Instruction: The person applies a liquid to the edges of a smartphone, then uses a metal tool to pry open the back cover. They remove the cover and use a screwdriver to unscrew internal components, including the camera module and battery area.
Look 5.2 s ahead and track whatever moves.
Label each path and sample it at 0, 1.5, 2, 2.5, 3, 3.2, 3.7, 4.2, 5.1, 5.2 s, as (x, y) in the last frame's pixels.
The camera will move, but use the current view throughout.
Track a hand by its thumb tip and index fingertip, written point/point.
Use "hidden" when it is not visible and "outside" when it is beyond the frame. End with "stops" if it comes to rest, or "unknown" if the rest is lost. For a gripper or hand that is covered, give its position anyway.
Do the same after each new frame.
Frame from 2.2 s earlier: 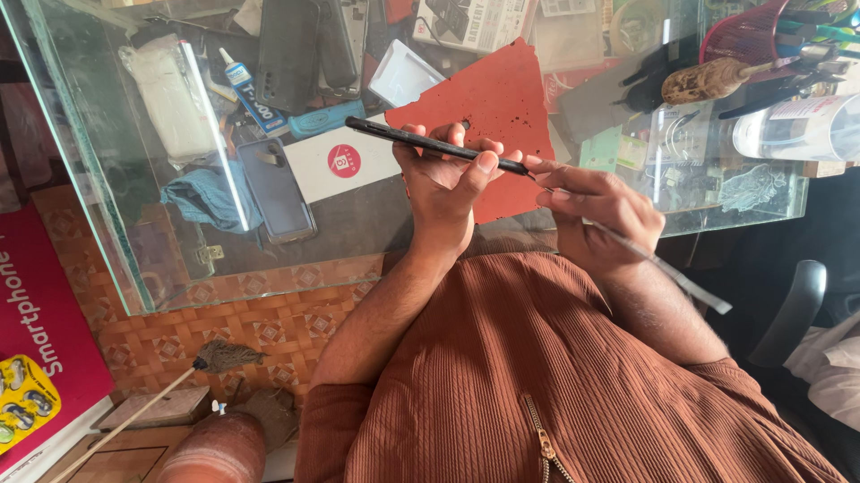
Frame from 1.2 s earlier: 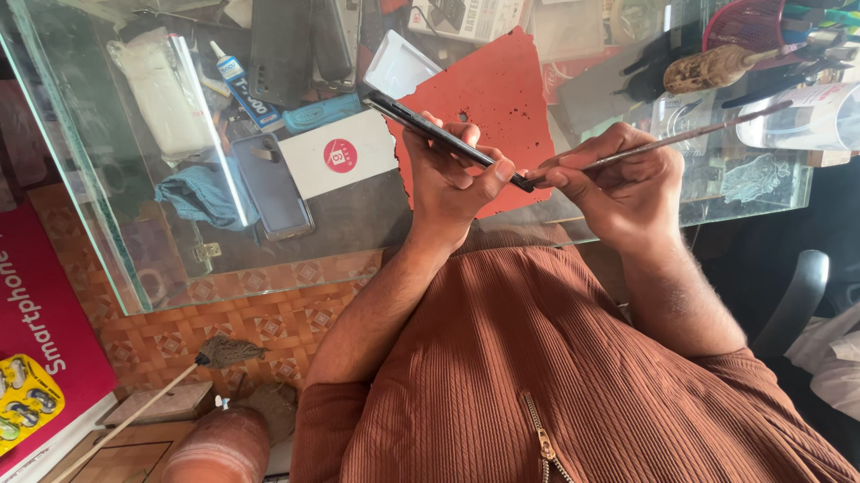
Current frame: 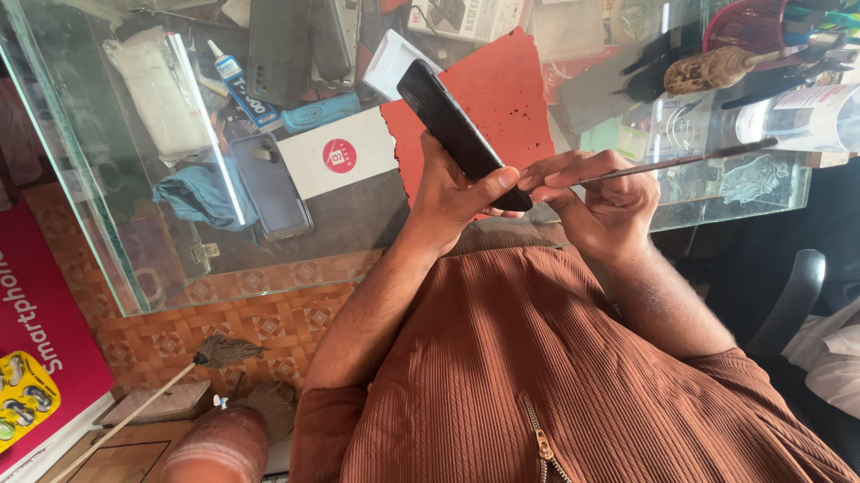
black smartphone: (462, 137) (495, 153) (492, 151) (498, 165) (498, 165) (499, 167) (501, 171) (499, 155) (514, 165) (498, 153)
long metal pry tool: (653, 166) (650, 134) (634, 127) (591, 124) (617, 177) (613, 181) (631, 155) (627, 138) (681, 88) (716, 80)
left hand: (507, 169)/(469, 130) (533, 235)/(497, 144) (527, 193)/(483, 126) (515, 205)/(493, 118) (513, 210)/(480, 117) (520, 214)/(487, 125) (518, 225)/(476, 127) (499, 211)/(459, 110) (506, 216)/(486, 112) (509, 200)/(470, 101)
right hand: (541, 190)/(558, 182) (541, 148)/(565, 144) (537, 146)/(555, 142) (523, 150)/(541, 141) (527, 157)/(541, 157) (528, 156)/(541, 159) (530, 139)/(555, 135) (560, 124)/(585, 125) (603, 103)/(611, 98) (629, 91)/(633, 79)

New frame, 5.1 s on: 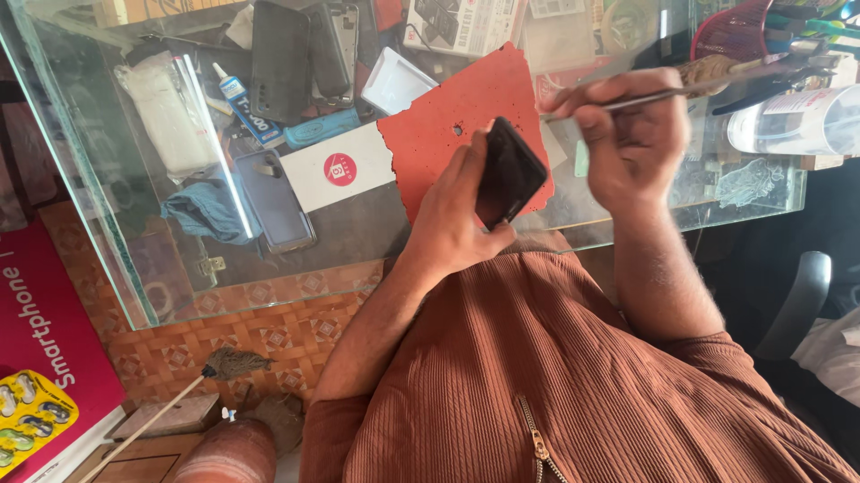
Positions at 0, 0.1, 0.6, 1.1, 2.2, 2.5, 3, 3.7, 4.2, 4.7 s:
black smartphone: (509, 172) (492, 161) (490, 139) (492, 141) (502, 141) (503, 142) (507, 144) (567, 108) (491, 140) (491, 136)
long metal pry tool: (666, 94) (700, 86) (550, 113) (536, 108) (563, 107) (568, 95) (575, 88) (632, 76) (492, 92) (491, 90)
dark grey phone back cover: hidden hidden hidden hidden (449, 179) (444, 183) (448, 186) (387, 185) (384, 164) (384, 164)
left hand: (503, 222)/(479, 122) (505, 207)/(464, 111) (490, 184)/(454, 105) (475, 162)/(443, 98) (427, 113)/(437, 95) (422, 115)/(433, 99) (420, 117)/(434, 101) (371, 123)/(379, 110) (394, 183)/(364, 155) (438, 271)/(407, 227)
right hand: (591, 110)/(599, 106) (616, 99)/(620, 87) (512, 129)/(523, 132) (508, 134)/(524, 133) (522, 125)/(533, 130) (522, 122)/(529, 126) (529, 117)/(528, 119) (592, 84)/(594, 92) (494, 115)/(504, 102) (489, 121)/(505, 100)

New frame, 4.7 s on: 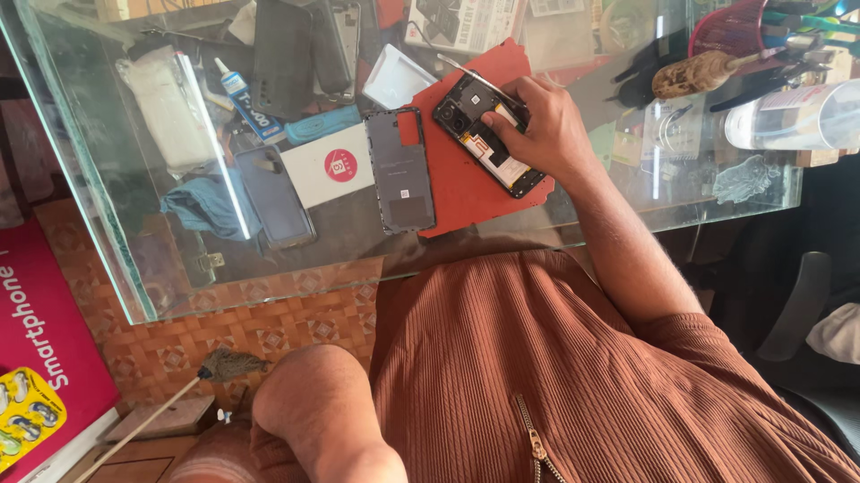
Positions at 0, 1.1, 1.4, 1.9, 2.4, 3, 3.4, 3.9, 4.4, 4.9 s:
black smartphone: (492, 134) (480, 152) (481, 139) (477, 138) (480, 140) (480, 139) (483, 140) (484, 139) (464, 144) (468, 141)
long metal pry tool: (492, 89) (597, 79) stops
left hand: (440, 268)/(409, 224) (471, 188)/(470, 125) (477, 172)/(466, 118) (468, 176)/(457, 114) (469, 174)/(454, 108) (469, 173)/(455, 109) (470, 174)/(458, 112) (471, 175)/(460, 112) (457, 175)/(438, 116) (457, 172)/(442, 113)
right hand: (489, 119)/(506, 99) (618, 273)/(608, 246) (707, 412)/outside (684, 469)/(745, 459) outside/(742, 457) (781, 435)/(837, 455) (781, 115)/(807, 89) (776, 81)/(807, 57) (743, 34)/(762, 8) (843, 29)/outside

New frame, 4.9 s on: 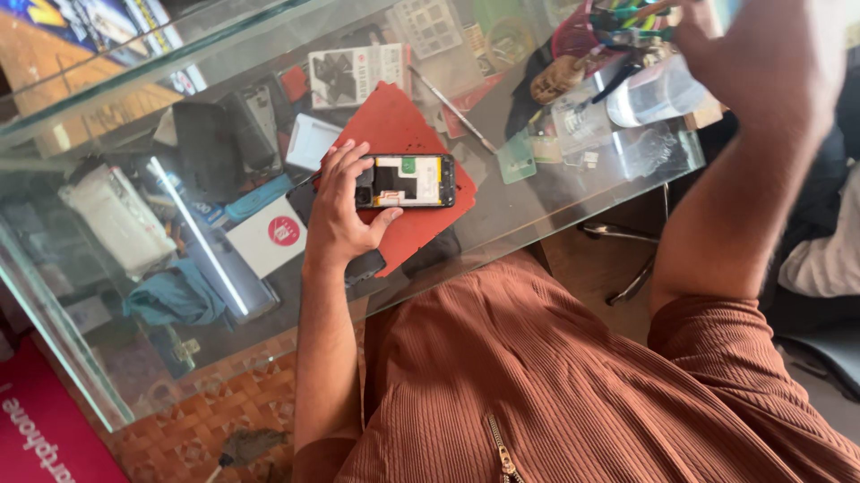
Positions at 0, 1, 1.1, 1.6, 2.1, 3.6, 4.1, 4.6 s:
black smartphone: (400, 181) (437, 174) (438, 177) (434, 181) (436, 185) (400, 184) (409, 181) (407, 185)
dark grey phone back cover: (333, 239) (333, 239) (333, 239) (333, 239) (346, 242) (252, 260) stops
small orange screwdriver: hidden hidden hidden hidden hidden (472, 203) (448, 214) (430, 200)
left hand: (399, 211)/(369, 163) (423, 234)/(364, 157) (412, 228)/(370, 161) (286, 178)/(280, 162) (371, 251)/(322, 209) (409, 229)/(364, 177) (408, 225)/(380, 209) (409, 228)/(378, 213)
right hand: (685, 19)/outside (446, 205)/(424, 146) (449, 205)/(419, 149) (451, 206)/(413, 155) (450, 209)/(412, 161) (481, 215)/(468, 196) (449, 217)/(458, 203) (430, 209)/(442, 193)

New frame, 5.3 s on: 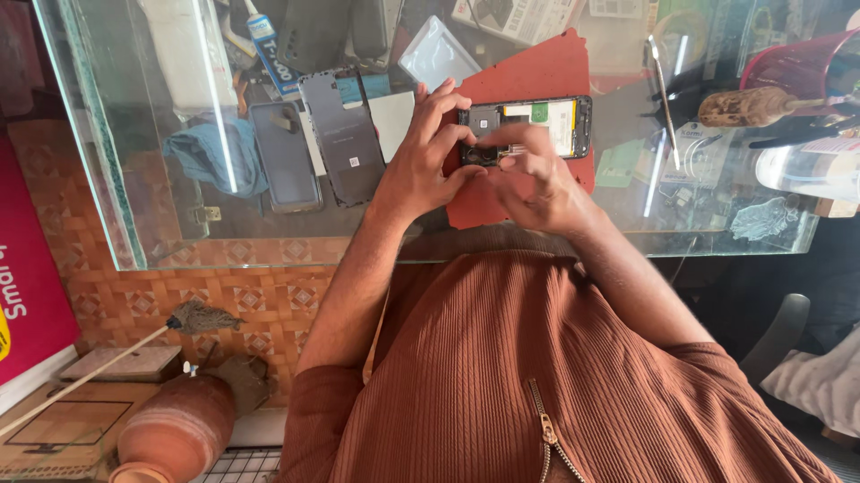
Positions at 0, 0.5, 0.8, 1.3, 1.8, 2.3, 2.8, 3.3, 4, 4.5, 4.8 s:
small orange screwdriver: (511, 153) (519, 158) (519, 156) (510, 157) (514, 155) (517, 151) (519, 151) (553, 136) (548, 121) (529, 126) (519, 134)
left hand: (492, 173)/(467, 143) (500, 176)/(488, 136) (500, 188)/(488, 104) (447, 151)/(428, 145) (474, 167)/(461, 164) (444, 158)/(445, 144) (490, 174)/(485, 155) (499, 169)/(497, 159) (472, 167)/(470, 116) (423, 131)/(417, 103) (386, 126)/(416, 104)
right hand: (499, 180)/(513, 166) (509, 164)/(526, 152) (500, 161)/(533, 132) (510, 167)/(509, 149) (503, 166)/(521, 132) (505, 156)/(522, 119) (504, 172)/(531, 134) (543, 150)/(592, 100) (529, 138)/(581, 108) (517, 135)/(554, 108) (498, 130)/(526, 110)

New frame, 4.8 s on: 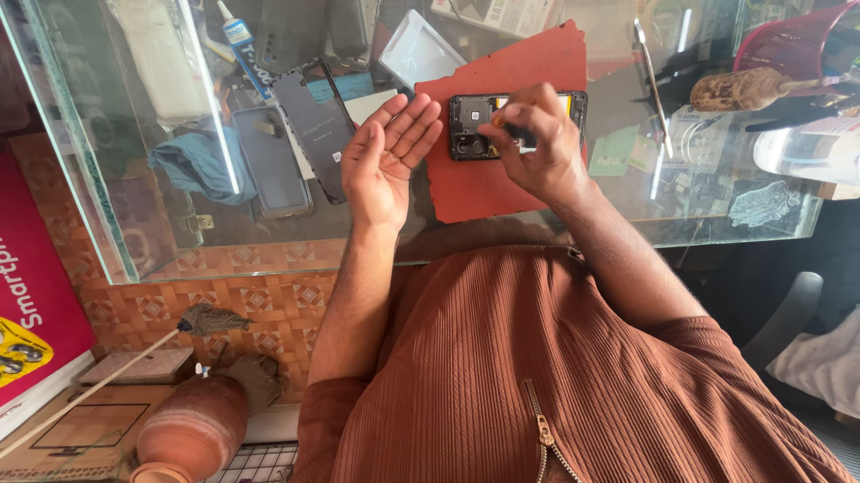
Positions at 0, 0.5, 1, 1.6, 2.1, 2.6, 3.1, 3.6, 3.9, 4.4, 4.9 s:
dark grey phone back cover: (320, 130) (320, 130) (320, 130) (356, 106) stops
small orange screwdriver: (505, 125) (497, 123) (512, 115) (505, 117) (541, 157) (577, 106) (531, 82) (513, 93) (509, 92) (506, 98) (505, 86)
left hand: (371, 124)/(401, 99) (446, 148)/(426, 93) (443, 145)/(438, 98) (406, 125)/(405, 106) (468, 142)/(468, 130) (484, 121)/(488, 114) (430, 118)/(426, 94) (445, 225)/(492, 213) outside (400, 283)/(451, 201) (459, 146)/(451, 107)
right hand: (485, 122)/(510, 100) (493, 127)/(503, 114) (495, 118)/(522, 88) (486, 116)/(515, 84) (518, 143)/(514, 120) (557, 106)/(559, 94) (515, 101)/(558, 68) (507, 105)/(534, 81) (506, 103)/(531, 78) (499, 102)/(516, 85) (484, 99)/(526, 61)

